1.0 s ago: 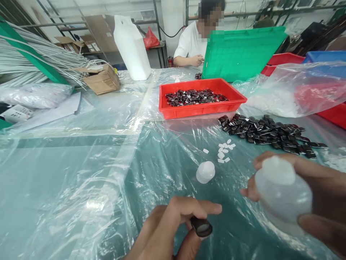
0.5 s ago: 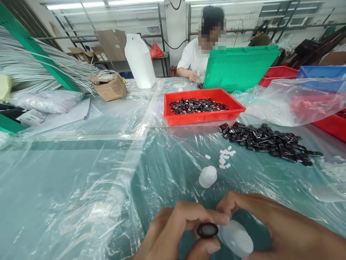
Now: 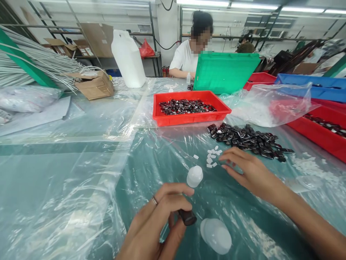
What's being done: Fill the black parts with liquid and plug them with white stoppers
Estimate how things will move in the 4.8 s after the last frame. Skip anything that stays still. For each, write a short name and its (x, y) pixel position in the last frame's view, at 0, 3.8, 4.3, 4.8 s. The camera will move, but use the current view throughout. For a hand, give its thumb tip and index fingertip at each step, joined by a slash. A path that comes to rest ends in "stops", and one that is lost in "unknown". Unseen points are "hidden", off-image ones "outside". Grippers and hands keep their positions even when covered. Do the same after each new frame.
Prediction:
small black plastic part: (187, 216) (210, 232) (196, 221) (184, 212)
right hand: (225, 165)/(220, 164) (220, 238)/(210, 230) outside outside

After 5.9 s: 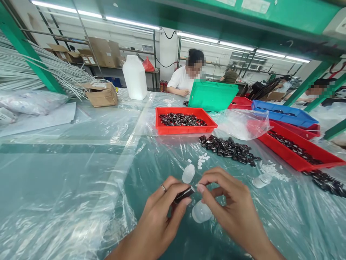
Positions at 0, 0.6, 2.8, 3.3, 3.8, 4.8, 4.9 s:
translucent squeeze bottle: (202, 212) (202, 212) (202, 212) (202, 212) (202, 212) (206, 194) (206, 194)
small black plastic part: hidden hidden hidden outside outside (182, 189) (183, 190)
left hand: (185, 197)/(195, 193) (183, 196)/(192, 193) (193, 158)/(187, 150) unknown
right hand: (202, 185)/(199, 189) (200, 189)/(193, 192) (345, 182)/(344, 179) outside (219, 243)/(216, 210) (203, 197)/(201, 180) (204, 196)/(201, 182)

